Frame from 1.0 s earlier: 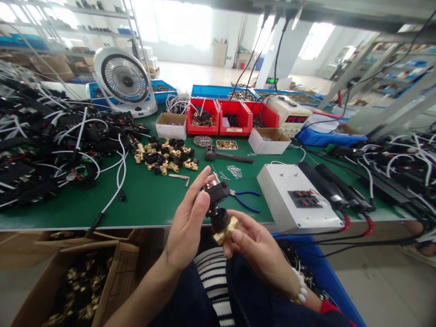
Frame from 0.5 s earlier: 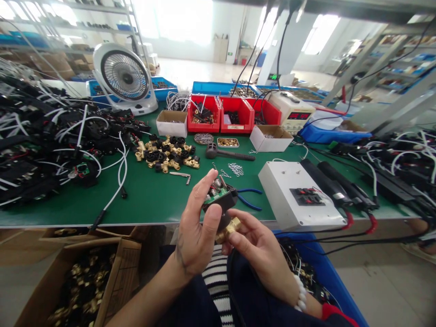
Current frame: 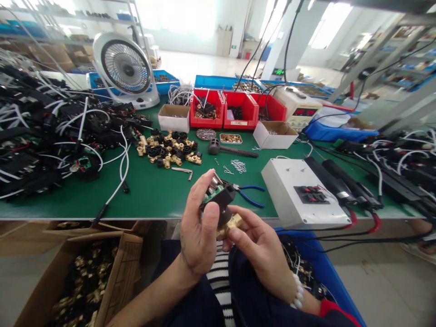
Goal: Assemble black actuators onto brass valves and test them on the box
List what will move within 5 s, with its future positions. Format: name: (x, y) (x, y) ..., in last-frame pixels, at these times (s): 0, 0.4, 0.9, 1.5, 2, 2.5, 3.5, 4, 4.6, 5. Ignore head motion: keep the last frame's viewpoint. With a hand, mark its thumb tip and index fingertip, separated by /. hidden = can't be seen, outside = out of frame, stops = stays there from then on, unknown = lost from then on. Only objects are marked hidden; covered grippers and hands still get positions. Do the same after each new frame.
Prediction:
black actuator with circuit board: (220, 194) (221, 190) (222, 190) (227, 183) (251, 200) (217, 192) (213, 193) (213, 193) (223, 199) (223, 199)
brass valve with black collar: (229, 223) (229, 221) (230, 220) (236, 215) (262, 237) (228, 208) (222, 206) (222, 206) (233, 223) (234, 226)
wavy metal retaining clip: hidden hidden hidden hidden hidden hidden hidden (226, 167) (232, 200) (226, 198)
left hand: (210, 203)/(209, 172) (214, 198)/(214, 168) (221, 205)/(216, 167) (239, 224)/(215, 174) (268, 247)/(248, 191) (229, 212)/(213, 184) (222, 209)/(209, 186) (222, 209)/(207, 185) (235, 227)/(218, 188) (237, 229)/(221, 189)
right hand: (227, 227)/(225, 209) (229, 225)/(225, 207) (229, 222)/(221, 205) (242, 210)/(233, 198) (287, 181)/(254, 178) (284, 152)/(285, 148) unknown

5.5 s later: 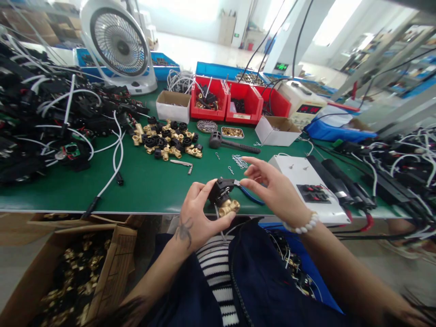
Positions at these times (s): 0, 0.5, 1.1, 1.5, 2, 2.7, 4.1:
brass valve with black collar: (229, 208) (220, 202) (219, 204) (219, 205) (221, 206) stops
blue-handled pliers: (249, 193) (242, 189) (247, 189) (251, 186) (305, 159) (273, 171) (249, 207)
wavy metal retaining clip: (224, 193) (216, 193) (215, 194) (216, 194) stops
left hand: (229, 211)/(218, 180) (220, 205)/(211, 179) (220, 207)/(211, 179) (220, 208)/(211, 178) (222, 209)/(213, 179) stops
right hand: (238, 184)/(237, 169) (243, 195)/(243, 188) (254, 197)/(248, 188) (258, 192)/(253, 183) (266, 178)/(262, 171) (259, 185)/(256, 179) (227, 155)/(230, 149)

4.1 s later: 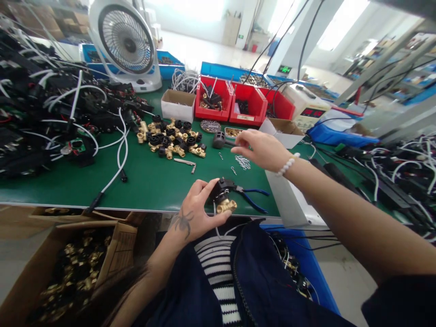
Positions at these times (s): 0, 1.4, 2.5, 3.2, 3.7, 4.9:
brass valve with black collar: (226, 206) (227, 207) (229, 209) (230, 210) (232, 210) (234, 214)
dark gray mallet: (225, 142) (250, 192) (252, 191) (247, 195) (289, 169) (212, 211)
left hand: (227, 210)/(219, 180) (229, 210)/(218, 181) (231, 212)/(220, 182) (232, 212)/(223, 184) (233, 212)/(224, 184) (234, 212)/(227, 187)
right hand: (232, 155)/(234, 150) (276, 205)/(289, 225) (276, 203)/(292, 226) (275, 203)/(292, 227) (284, 194)/(295, 223) (235, 201)/(225, 205)

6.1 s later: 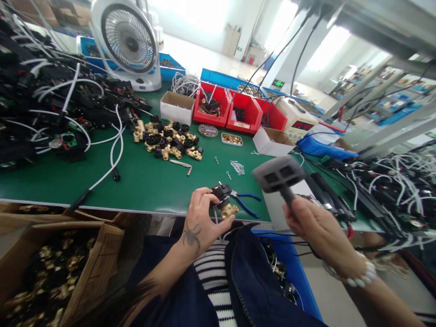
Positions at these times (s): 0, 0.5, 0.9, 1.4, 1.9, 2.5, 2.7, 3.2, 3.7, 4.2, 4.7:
dark gray mallet: (283, 183) (290, 181) (250, 196) (262, 193) (285, 177) (261, 191) (244, 200) (267, 187) (246, 199) (249, 197) (263, 190)
right hand: (286, 201)/(285, 221) (281, 199)/(283, 219) (270, 204)/(278, 222) (268, 205)/(279, 224) (273, 197)/(282, 219) (263, 203)/(277, 220) (258, 207)/(271, 224) (264, 203)/(275, 220) (258, 205)/(271, 220) (255, 208)/(268, 224) (260, 205)/(270, 222)

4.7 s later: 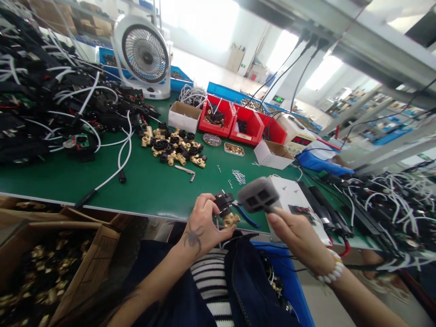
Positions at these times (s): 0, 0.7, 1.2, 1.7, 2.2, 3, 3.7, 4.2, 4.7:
black actuator with circuit board: (223, 203) (226, 204) (240, 204) (277, 225) (289, 228) (279, 237) (289, 240) (288, 240) (292, 245)
brass valve with black collar: (231, 220) (233, 221) (247, 232) (286, 263) (296, 269) (288, 282) (299, 288) (298, 289) (299, 291)
dark gray mallet: (264, 201) (225, 154) (229, 157) stops
wavy metal retaining clip: (225, 211) (228, 211) (241, 217) (264, 231) (291, 249) (283, 267) (291, 267) (289, 267) (292, 274)
left hand: (230, 223)/(219, 216) (229, 223)/(221, 214) (248, 235)/(239, 215) (281, 262)/(285, 248) (294, 263)/(273, 210) (280, 233)/(262, 215) (284, 228)/(280, 220) (281, 227)/(281, 220) (281, 228)/(284, 222)
right hand: (261, 215)/(270, 233) (235, 150)/(235, 153) (251, 202)/(238, 188) (291, 233)/(275, 206) (304, 243)/(276, 206) (281, 183)/(278, 181) (290, 173)/(285, 189) stops

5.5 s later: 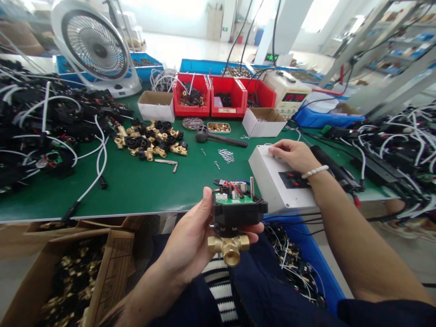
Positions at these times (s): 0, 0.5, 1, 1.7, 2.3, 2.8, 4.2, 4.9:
black actuator with circuit board: (238, 207) (236, 200) (233, 194) (201, 203) (203, 211) (207, 217) (236, 197) (238, 201)
brass valve with black collar: (230, 247) (229, 242) (229, 236) (201, 250) (199, 259) (199, 263) (234, 231) (249, 242)
left hand: (220, 187)/(251, 202) (212, 188)/(247, 199) (207, 189)/(245, 197) (218, 204)/(238, 199) (211, 205)/(247, 199) (218, 197)/(253, 198) (225, 194)/(228, 180) (226, 194)/(238, 187)

